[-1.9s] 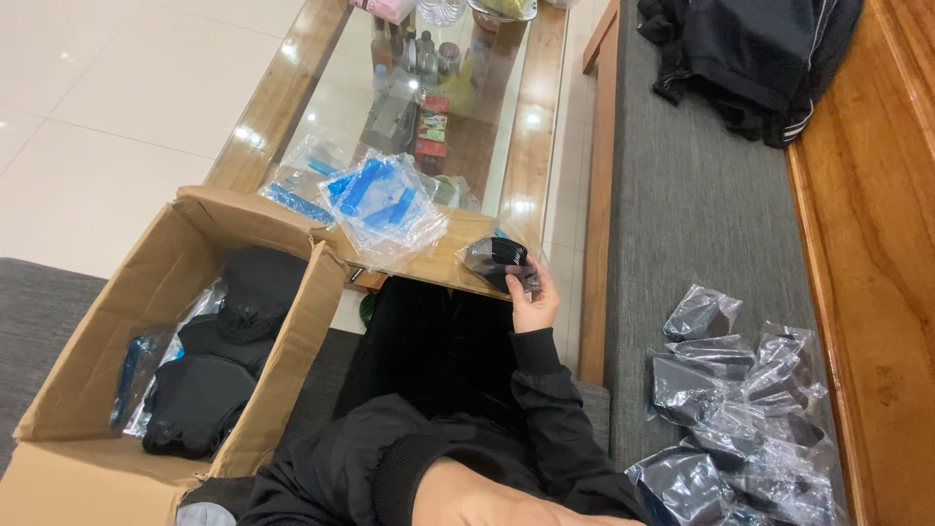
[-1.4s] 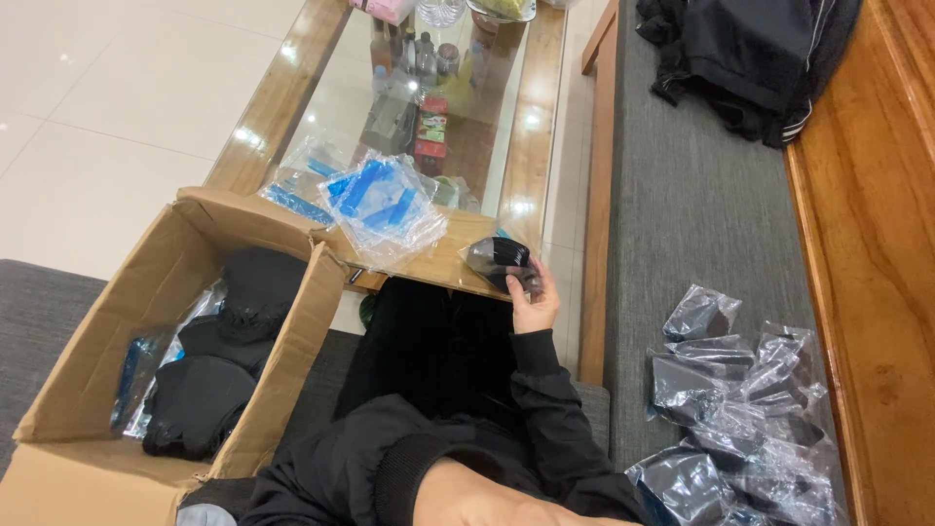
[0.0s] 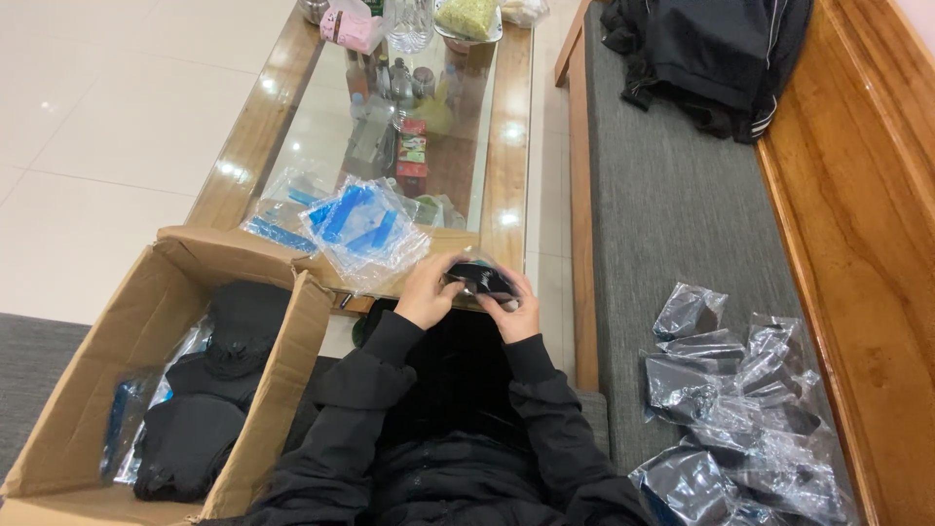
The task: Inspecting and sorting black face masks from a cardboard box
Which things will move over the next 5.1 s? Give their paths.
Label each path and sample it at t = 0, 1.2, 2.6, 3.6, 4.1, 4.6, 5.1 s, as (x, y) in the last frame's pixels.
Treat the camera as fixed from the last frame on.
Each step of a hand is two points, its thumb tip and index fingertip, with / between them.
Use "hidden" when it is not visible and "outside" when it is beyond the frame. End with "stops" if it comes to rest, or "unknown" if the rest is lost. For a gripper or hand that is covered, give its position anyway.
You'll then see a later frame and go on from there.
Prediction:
clear plastic bag of black masks: (479, 279) (656, 431) (671, 443) stops
stack of black face masks: (187, 446) (187, 446) (187, 446) (201, 422) (206, 428) (168, 411) (395, 333)
left hand: (466, 287)/(468, 259) (439, 352)/(444, 335) (435, 358)/(439, 339) (190, 407)/(196, 368) (191, 431)/(192, 389) (155, 416)/(137, 376) (388, 323)/(397, 293)
right hand: (472, 297)/(494, 266) (659, 442)/(684, 460) (631, 383)/(662, 365) (440, 367)/(432, 357) (440, 367)/(431, 358) (439, 367)/(429, 359) (419, 339)/(431, 291)

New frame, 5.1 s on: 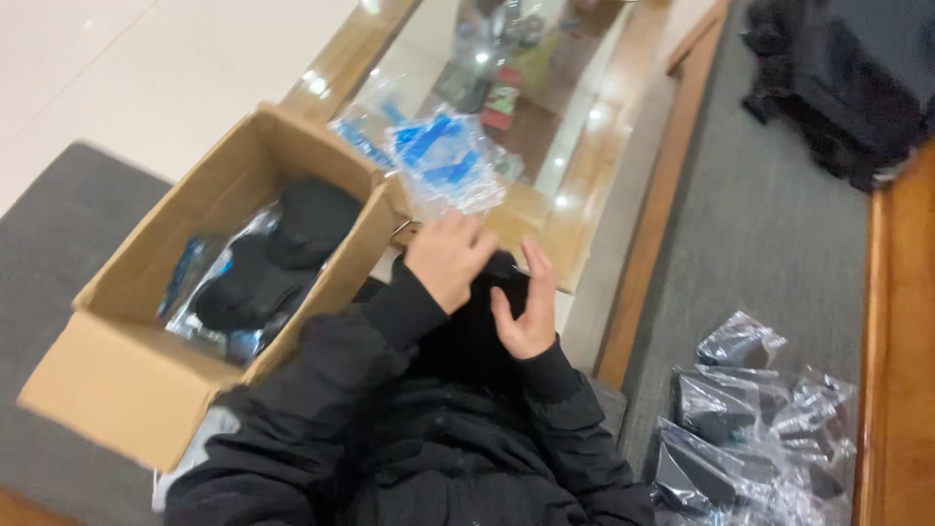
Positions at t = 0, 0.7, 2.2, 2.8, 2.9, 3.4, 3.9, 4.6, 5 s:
stack of black face masks: (482, 272) (521, 237) (473, 249) (468, 251) (469, 251) (464, 247) (455, 249) (460, 254) (464, 256)
left hand: (471, 261)/(492, 234) (529, 256)/(545, 213) (488, 266)/(470, 249) (485, 268)/(464, 251) (483, 270)/(464, 253) (484, 274)/(469, 253) (470, 270)/(461, 254) (476, 275)/(465, 254) (479, 279)/(464, 254)
right hand: (495, 287)/(526, 243) (532, 258)/(548, 236) (492, 282)/(522, 253) (493, 283)/(500, 268) (490, 283)/(493, 277) (511, 269)/(516, 263) (552, 263)/(552, 263) (544, 270)/(557, 258) (529, 269)/(536, 252)

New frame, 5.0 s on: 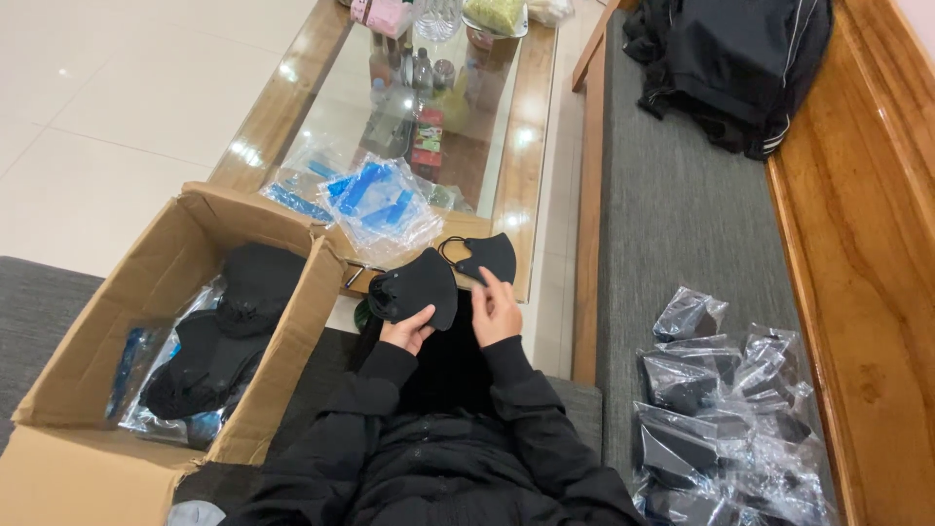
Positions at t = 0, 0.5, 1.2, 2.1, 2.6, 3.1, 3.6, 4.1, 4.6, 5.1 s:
single black face mask: hidden hidden hidden (445, 271) (471, 253) (488, 260) stops
right hand: (477, 287)/(481, 269) (447, 306)/(458, 274) (445, 309)/(448, 288) (450, 304)/(451, 297) (488, 279)/(489, 275) (505, 276)/(516, 270) (495, 281)/(504, 269) (460, 296)/(473, 274) (445, 309)/(460, 277) (445, 312)/(458, 276)

